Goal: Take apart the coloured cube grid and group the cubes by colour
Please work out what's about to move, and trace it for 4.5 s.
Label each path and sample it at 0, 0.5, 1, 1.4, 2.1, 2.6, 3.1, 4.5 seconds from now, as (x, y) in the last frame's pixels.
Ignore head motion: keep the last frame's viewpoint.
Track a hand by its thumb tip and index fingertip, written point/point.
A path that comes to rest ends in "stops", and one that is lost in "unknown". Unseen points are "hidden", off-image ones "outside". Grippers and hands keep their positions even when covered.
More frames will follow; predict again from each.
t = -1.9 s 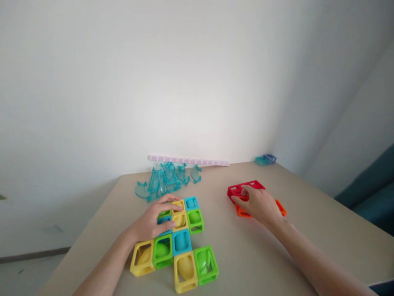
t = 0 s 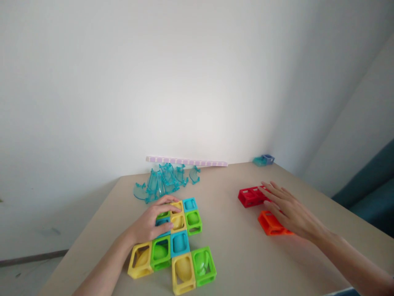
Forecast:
red row of cubes: (257, 195) (249, 189) stops
orange row of cubes: (282, 222) (276, 213) (268, 209) (265, 207) stops
blue cube: (190, 204) (190, 204) (190, 204) (190, 204) (193, 206) (193, 207) (195, 208) (165, 197)
blue cube: (163, 224) (163, 224) (163, 224) (163, 224) (164, 226) (165, 230) (166, 231) (160, 233)
blue cube: (180, 243) (180, 243) (180, 243) (180, 243) (178, 244) (180, 245) (172, 253) (172, 253)
green cube: (163, 214) (163, 214) (163, 214) (163, 214) (164, 208) (163, 211) (164, 211) (152, 213)
green cube: (193, 222) (193, 222) (193, 222) (193, 222) (195, 223) (195, 223) (189, 230) (189, 230)
yellow cube: (140, 260) (140, 260) (140, 260) (140, 260) (138, 251) (137, 256) (123, 258) (123, 258)
green cube: (161, 252) (161, 252) (161, 252) (161, 252) (157, 248) (157, 250) (142, 256) (142, 256)
left hand: (174, 224)/(180, 212) (174, 224)/(180, 212) (174, 225)/(180, 212) (171, 213)/(176, 197) (168, 207)/(169, 208) (171, 211)/(166, 212) (171, 208)/(173, 205) (163, 192)/(168, 195)
right hand: (265, 204)/(258, 189) (251, 200)/(246, 186) (247, 199)/(240, 184) (202, 202)/(194, 190) (194, 202)/(190, 201) (194, 202)/(189, 202) (194, 202)/(193, 203) (160, 238)/(158, 236)

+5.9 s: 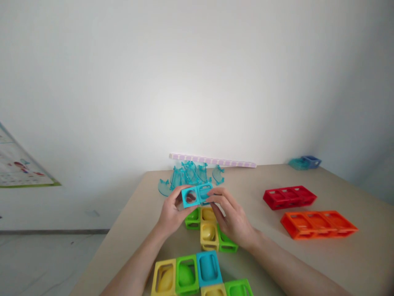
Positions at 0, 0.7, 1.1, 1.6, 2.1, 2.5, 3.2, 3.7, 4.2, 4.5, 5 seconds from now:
blue cube: (190, 197) (186, 193) (191, 203) (187, 204) (191, 208) (189, 207) (182, 197) (183, 200) (178, 195) (178, 194) (178, 201)
blue cube: (206, 193) (213, 190) (207, 199) (204, 200) (207, 205) (207, 205) (196, 191) (199, 194) (191, 188) stops
green cube: (193, 219) (193, 219) (193, 219) (193, 219) (193, 219) (193, 219) (193, 219) (198, 213) (188, 214) (181, 215) hidden
yellow cube: (208, 214) (208, 214) (208, 214) (208, 214) (208, 214) (208, 214) (208, 214) (211, 206) (197, 208) (193, 214) (193, 212)
yellow cube: (209, 235) (209, 235) (209, 235) (209, 235) (209, 235) (209, 235) (209, 235) (209, 223) (189, 224) (188, 233) (190, 227)
green cube: (227, 241) (227, 241) (227, 241) (227, 241) (227, 241) (227, 241) (227, 241) (225, 232) (204, 236) (204, 240) (206, 220)
yellow cube: (164, 278) (164, 278) (164, 278) (164, 278) (164, 278) (164, 278) (164, 278) (164, 278) (164, 278) (164, 286) (163, 283)
left hand: (197, 204)/(191, 188) (189, 199)/(184, 177) (197, 210)/(196, 193) (199, 213)/(194, 194) (202, 219)/(198, 198) (202, 217)/(198, 197) (195, 203)/(185, 188) (195, 206)/(186, 189) (190, 199)/(181, 186) (190, 195)/(181, 187) (185, 202)/(180, 187)
right hand: (214, 206)/(206, 203) (217, 206)/(208, 204) (211, 208)/(206, 199) (211, 214)/(205, 199) (207, 202)/(206, 195) (207, 213)/(205, 191) (208, 216)/(208, 199) (210, 209)/(211, 201) (212, 225)/(200, 223) (211, 229)/(199, 228) (204, 250)/(228, 256)

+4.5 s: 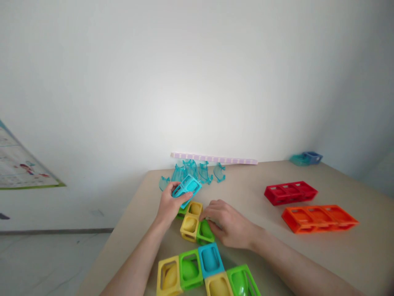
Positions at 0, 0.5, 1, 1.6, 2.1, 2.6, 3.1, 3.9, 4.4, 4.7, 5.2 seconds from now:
blue cube: (180, 192) (181, 198) (188, 201) (191, 203) (191, 202) (188, 201) (186, 199) (186, 199) (178, 194) (176, 187) (173, 187)
blue cube: (191, 186) (192, 187) (202, 192) (205, 197) (205, 196) (203, 194) (197, 189) (202, 193) (195, 196) (194, 193) (190, 186)
blue cube: (211, 259) (209, 256) (213, 238) (214, 237) (216, 234) (214, 225) (217, 199) (220, 190) (215, 197) (211, 198) (208, 184)
yellow cube: (190, 228) (191, 211) stops
green cube: (206, 233) (207, 214) stops
yellow cube: (169, 275) (168, 273) (177, 239) stops
green cube: (190, 269) (189, 265) (194, 239) (195, 232) stops
yellow cube: (219, 285) (217, 284) (216, 267) (216, 266) (222, 264) (229, 253) (219, 221) (219, 215) (220, 218) (219, 217) (212, 210)
green cube: (243, 281) (241, 280) (239, 270) (240, 272) (247, 270) (250, 261) (225, 236) (223, 229) (226, 235) (220, 234) (219, 223)
left hand: (191, 192)/(183, 185) (188, 198)/(182, 185) (197, 201)/(190, 189) (203, 208)/(196, 195) (203, 206)/(195, 195) (201, 202)/(194, 193) (196, 195)/(190, 190) (200, 206)/(192, 189) (191, 200)/(181, 178) (187, 197)/(173, 176) (185, 193)/(174, 182)
right hand: (213, 224)/(202, 224) (206, 245)/(230, 250) (213, 233)/(227, 243) (215, 236)/(225, 245) (220, 233)/(230, 242) (220, 219)/(226, 230) (222, 190)/(224, 200) (224, 191)/(226, 187) (215, 205)/(212, 190) (212, 210)/(215, 184) (205, 223)/(204, 190)

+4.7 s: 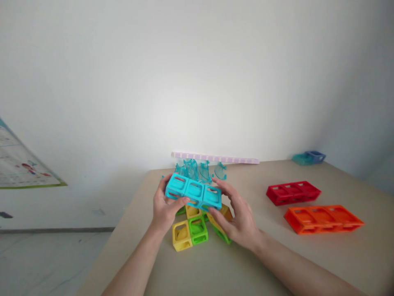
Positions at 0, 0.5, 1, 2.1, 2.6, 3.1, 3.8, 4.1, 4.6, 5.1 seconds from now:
blue cube: (177, 187) (174, 186) (174, 186) (174, 184) (171, 183) (178, 184) (187, 198) (185, 201) (191, 205) (186, 202)
blue cube: (195, 192) (191, 186) (191, 187) (187, 183) (185, 181) (194, 184) (205, 199) (204, 202) (209, 202) (205, 199)
blue cube: (212, 198) (209, 184) (209, 188) (204, 180) (202, 178) (211, 184) (223, 200) (223, 204) (226, 200) (224, 199)
yellow cube: (182, 235) (182, 235) (182, 235) (198, 248) (193, 249) (189, 232) stops
green cube: (198, 229) (198, 229) (198, 229) (207, 228) (204, 229) (205, 225) stops
yellow cube: (220, 217) (212, 210) (210, 212) (219, 199) (213, 200) (211, 203) hidden hidden hidden hidden
green cube: (222, 234) (220, 223) hidden (223, 216) (218, 217) (219, 223) stops
left hand: (187, 197)/(174, 176) (185, 193)/(174, 181) (185, 190)/(178, 181) (179, 184)/(180, 184) (177, 183)/(178, 182) (183, 189)/(182, 182) (199, 212)/(192, 191) (198, 215)/(192, 193) (203, 216)/(197, 196) (200, 212)/(195, 196)
right hand: (213, 210)/(216, 183) (206, 223)/(205, 189) (205, 220)/(208, 188) (213, 194)/(218, 196) (208, 231)/(203, 207) (205, 211)/(217, 210) (212, 212)/(214, 191) (213, 215)/(213, 194) (214, 206)/(215, 182) (211, 212)/(216, 191)

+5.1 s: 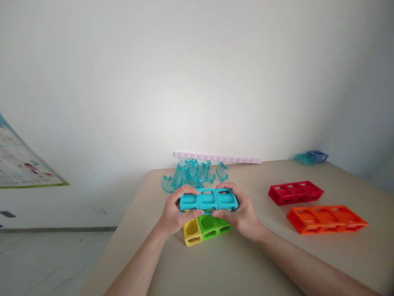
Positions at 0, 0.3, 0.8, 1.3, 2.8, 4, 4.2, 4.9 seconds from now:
blue cube: (189, 201) (190, 201) (195, 205) (193, 204) (258, 169) (272, 188) stops
blue cube: (207, 199) (208, 199) (212, 202) (212, 203) (268, 168) (287, 187) stops
blue cube: (227, 199) (228, 198) (226, 200) (229, 204) (278, 167) (302, 187) stops
left hand: (203, 211)/(198, 195) (203, 213)/(198, 196) (205, 215)/(200, 194) (205, 216)/(198, 195) (201, 207)/(195, 182) (192, 200)/(187, 179) stops
right hand: (214, 212)/(219, 190) (215, 212)/(220, 190) (219, 209)/(206, 192) (213, 221)/(213, 191) (274, 172)/(268, 163) (287, 200)/(281, 181) (286, 202)/(280, 183) (285, 199)/(279, 179)

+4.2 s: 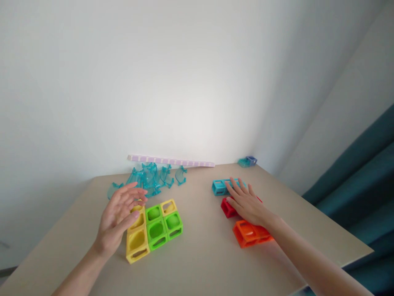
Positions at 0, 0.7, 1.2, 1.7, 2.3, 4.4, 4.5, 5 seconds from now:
orange row of cubes: (255, 232) (255, 232) (253, 228) (255, 225) (254, 223) (251, 220) stops
green cube: (157, 233) (157, 233) (157, 233) (157, 233) (157, 233) (157, 233) (157, 233) (157, 244)
yellow cube: (168, 207) (168, 207) (168, 207) (168, 207) (168, 207) (168, 207) (168, 207) (175, 217)
green cube: (174, 224) (174, 224) (174, 224) (174, 224) (174, 224) (174, 224) (174, 224) (176, 242)
left hand: (138, 208)/(134, 185) (137, 210)/(134, 185) (138, 210)/(135, 185) (137, 209)/(135, 185) (136, 211)/(135, 186) (141, 208)/(148, 204) (143, 211)/(151, 207) (130, 202)/(137, 200)
right hand: (227, 198)/(225, 183) (226, 196)/(224, 180) (235, 191)/(234, 173) (242, 220)/(235, 201) (241, 217)/(233, 199) (171, 218)/(167, 198) (170, 217)/(167, 197) (172, 228)/(172, 216)

